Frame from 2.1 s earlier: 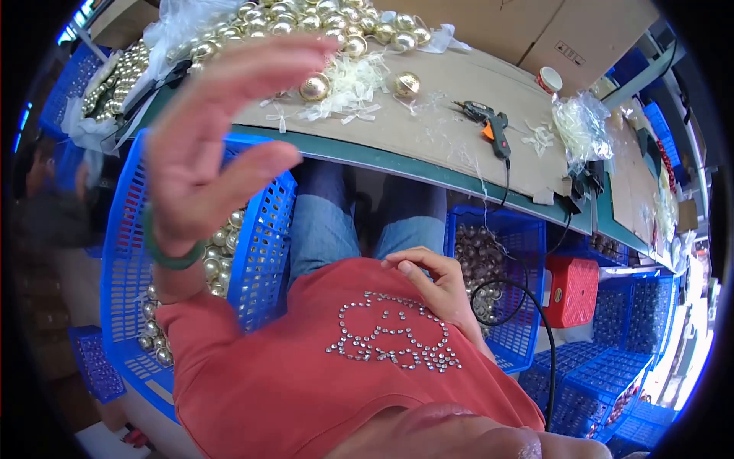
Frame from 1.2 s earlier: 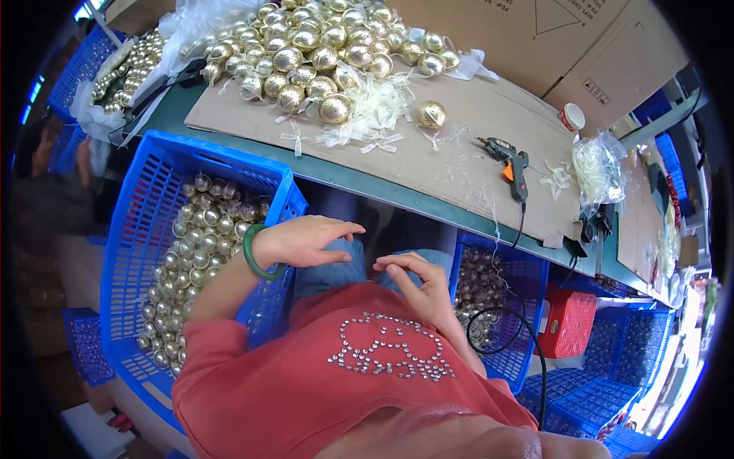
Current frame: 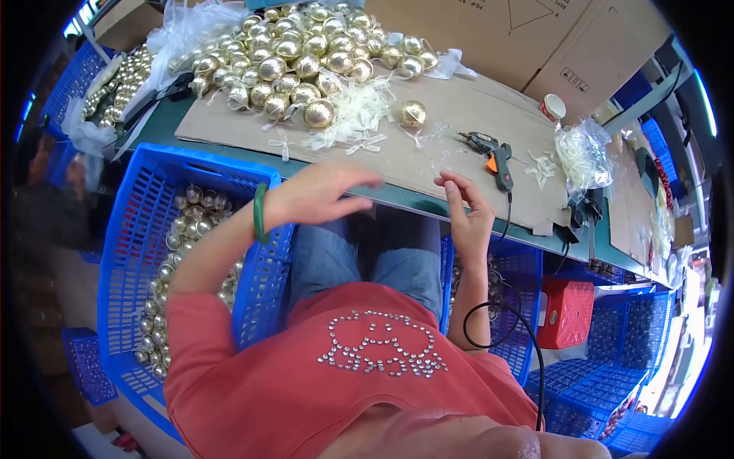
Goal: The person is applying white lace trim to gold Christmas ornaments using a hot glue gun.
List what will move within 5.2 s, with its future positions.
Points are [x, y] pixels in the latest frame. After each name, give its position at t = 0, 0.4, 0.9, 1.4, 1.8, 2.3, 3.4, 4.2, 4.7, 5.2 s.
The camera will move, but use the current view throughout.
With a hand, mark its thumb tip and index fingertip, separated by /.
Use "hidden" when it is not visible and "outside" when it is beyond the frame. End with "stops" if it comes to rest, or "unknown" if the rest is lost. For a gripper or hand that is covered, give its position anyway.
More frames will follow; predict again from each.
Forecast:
gold ball ornament: [412, 114] [412, 114] [411, 112] [441, 124] [444, 142] [442, 144] [416, 134] stops
hot glue gun with orange trigger: [498, 155] [498, 155] [498, 155] [498, 155] [498, 155] [498, 155] [496, 144] [480, 142] [486, 144] [491, 155]
left hand: [367, 208]/[380, 184] [398, 173]/[404, 163] [388, 157]/[390, 153] [421, 134]/[417, 141] [405, 116]/[420, 124] [414, 141]/[432, 117] [417, 160]/[421, 83] [418, 157]/[419, 82] [417, 158]/[421, 84] [411, 155]/[415, 83]
right hand: [447, 186]/[442, 176] [391, 250]/[385, 243] [414, 120]/[420, 99] [436, 142]/[455, 112] [441, 155]/[458, 134] [441, 157]/[454, 137] [480, 172]/[507, 152] [467, 174]/[490, 151] [475, 173]/[497, 153] [484, 173]/[504, 161]

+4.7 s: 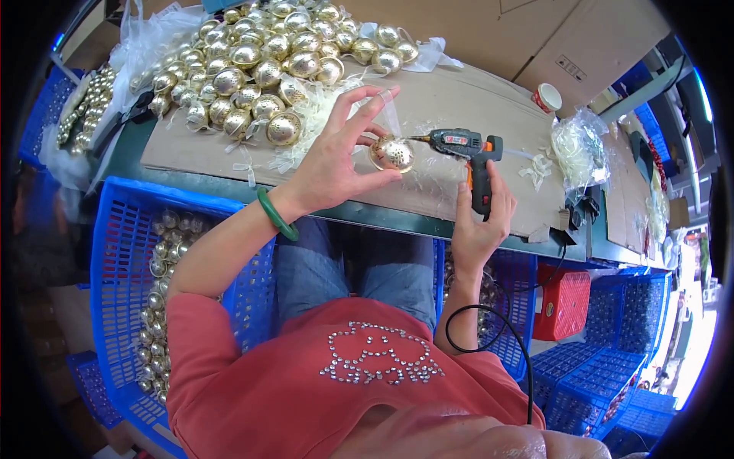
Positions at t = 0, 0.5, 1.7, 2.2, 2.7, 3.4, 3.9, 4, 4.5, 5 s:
gold ball ornament: [392, 155] [390, 153] [382, 144] [387, 149] [391, 151] [394, 157] [389, 139] [365, 116] [272, 126] [320, 138]
clear plastic bag of ribbon bows: [579, 150] [579, 150] [579, 150] [579, 150] [579, 150] [581, 139] [594, 145] [602, 134] [546, 58] [532, 72]
left hand: [397, 179]/[398, 90] [391, 176]/[390, 90] [383, 163]/[375, 83] [380, 171]/[373, 80] [385, 172]/[378, 82] [389, 180]/[386, 89] [382, 159]/[367, 66] [362, 142]/[332, 48] [273, 146]/[225, 70] [324, 158]/[286, 66]
right hand: [465, 186]/[490, 163] [474, 179]/[496, 165] [561, 211]/[563, 182] [453, 326]/[454, 319] [557, 207]/[558, 200] [579, 156]/[586, 148] [609, 160]/[607, 154] [623, 157]/[622, 152] [588, 94]/[586, 83] [541, 120]/[538, 112]

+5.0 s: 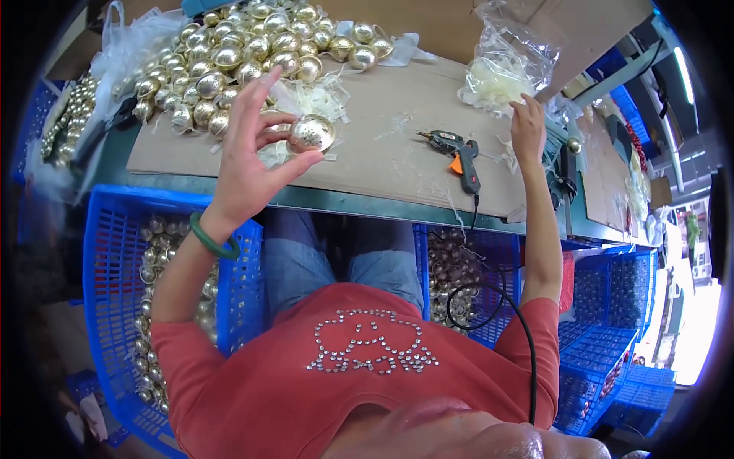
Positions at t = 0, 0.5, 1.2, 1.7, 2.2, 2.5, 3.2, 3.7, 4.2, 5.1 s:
gold ball ornament: [311, 135] [304, 139] [328, 190] [327, 190] [331, 188] [325, 188] [339, 144] [345, 145] [342, 144] [502, 187]
small white ribbon bow: hidden hidden hidden hidden hidden [341, 107] [370, 106] [342, 138] [337, 131] hidden
left hand: [315, 154]/[279, 69] [317, 154]/[287, 74] [337, 208]/[322, 131] [335, 209]/[319, 131] [339, 207]/[325, 129] [334, 207]/[319, 130] [348, 164]/[331, 83] [357, 163]/[344, 84] [356, 160]/[344, 83] [338, 157]/[330, 107]
right hand: [516, 112]/[513, 104] [393, 103]/[388, 91] [369, 103]/[363, 84] [368, 113]/[363, 103] [345, 113]/[344, 105] [342, 108]/[339, 100] [391, 116]/[391, 103] [364, 138]/[365, 130] [363, 138]/[358, 129] [491, 204]/[504, 152]

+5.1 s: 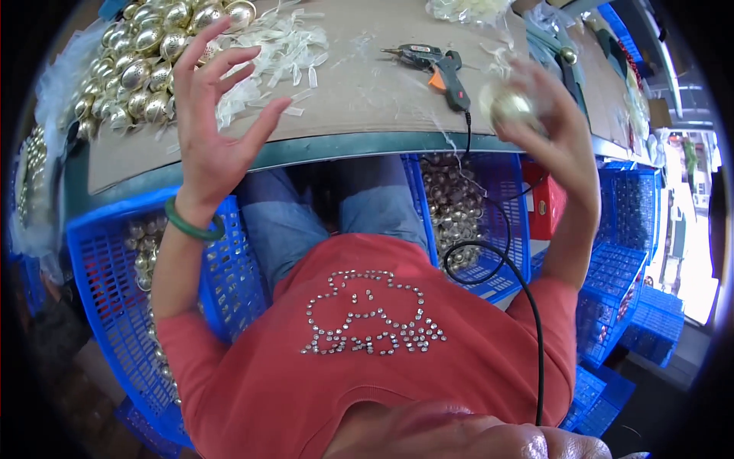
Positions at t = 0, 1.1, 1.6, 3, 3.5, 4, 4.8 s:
gold ball ornament: [512, 110] [520, 234] [515, 239] hidden hidden hidden hidden
gold ball ornament: [211, 87] [211, 87] [211, 87] [215, 81] [278, 73] [374, 79] [358, 89]
small white ribbon bow: hidden [476, 193] [419, 191] hidden hidden hidden hidden
left hand: [293, 99]/[263, 41] [463, 217]/[465, 188] [424, 197]/[426, 206] [234, 80]/[202, 65] [263, 66]/[263, 40] [338, 107]/[353, 109] [361, 118]/[343, 45]
right hand: [501, 131]/[510, 67] [519, 239]/[525, 209] [518, 235]/[514, 228] [442, 140]/[445, 134] [395, 102]/[385, 78] [363, 106]/[363, 47] [426, 95]/[430, 62]

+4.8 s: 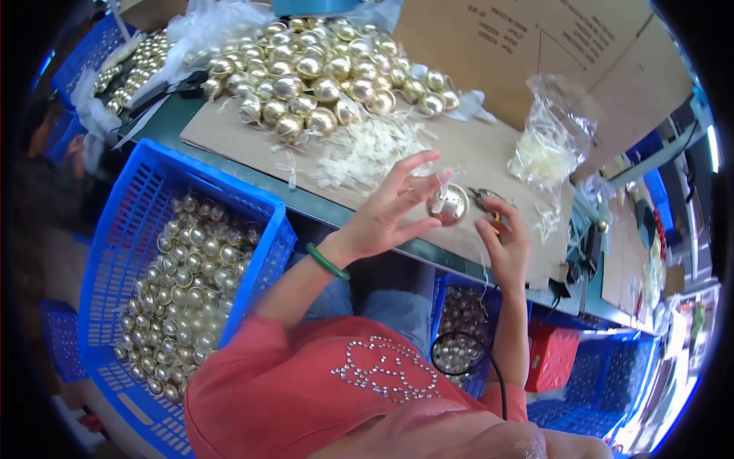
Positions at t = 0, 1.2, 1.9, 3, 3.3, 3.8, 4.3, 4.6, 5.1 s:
gold ball ornament: [447, 204] [416, 205] [419, 207] [414, 214] [407, 226] [408, 225] [406, 225] [408, 223] [411, 233]
small white ribbon bow: hidden hidden hidden hidden hidden hidden [437, 141] [426, 220] [415, 226]
left hand: [433, 225]/[450, 171] [428, 226]/[412, 148] [432, 226]/[426, 154] [424, 233]/[414, 161] [418, 244]/[400, 174] [418, 246]/[398, 175] [416, 245]/[395, 173] [422, 237]/[399, 164] [422, 248]/[417, 177]
right hand: [478, 225]/[490, 201] [482, 239]/[513, 216] [473, 246]/[501, 218] [489, 235]/[510, 213] [502, 219]/[517, 208] [436, 138]/[436, 128] [444, 141]/[446, 136] [440, 219]/[442, 208] [428, 239]/[427, 224]

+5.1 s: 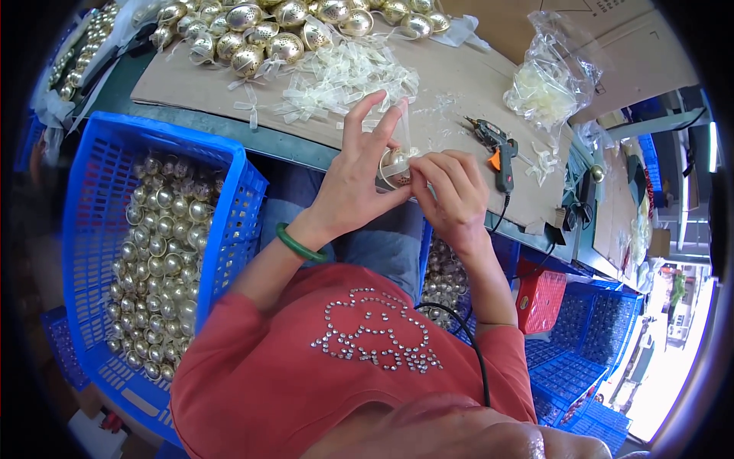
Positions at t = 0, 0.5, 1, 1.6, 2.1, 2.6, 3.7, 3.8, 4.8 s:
gold ball ornament: [398, 168] [399, 167] [425, 167] [425, 157] [421, 155] [430, 169] hidden hidden hidden
gold ball ornament: [416, 26] [416, 26] [416, 26] [416, 26] [416, 26] [416, 26] [416, 26] [419, 25] [469, 151]
small white ribbon bow: [403, 160] [413, 162] [423, 164] [426, 153] [421, 153] [426, 163] hidden hidden hidden
left hand: [411, 185]/[405, 101] [410, 181]/[409, 105] [429, 192]/[427, 121] [407, 175]/[396, 134] [406, 176]/[407, 158] [412, 173]/[413, 164] [428, 54]/[417, 30] [427, 35]/[420, 11] [433, 157]/[434, 156]
right hand: [418, 174]/[417, 158] [418, 186]/[414, 160] [425, 182]/[439, 137] [424, 177]/[434, 134] [425, 171]/[424, 137] [431, 176]/[430, 145] [472, 288]/[462, 289] [485, 288]/[483, 287] [448, 171]/[477, 125]

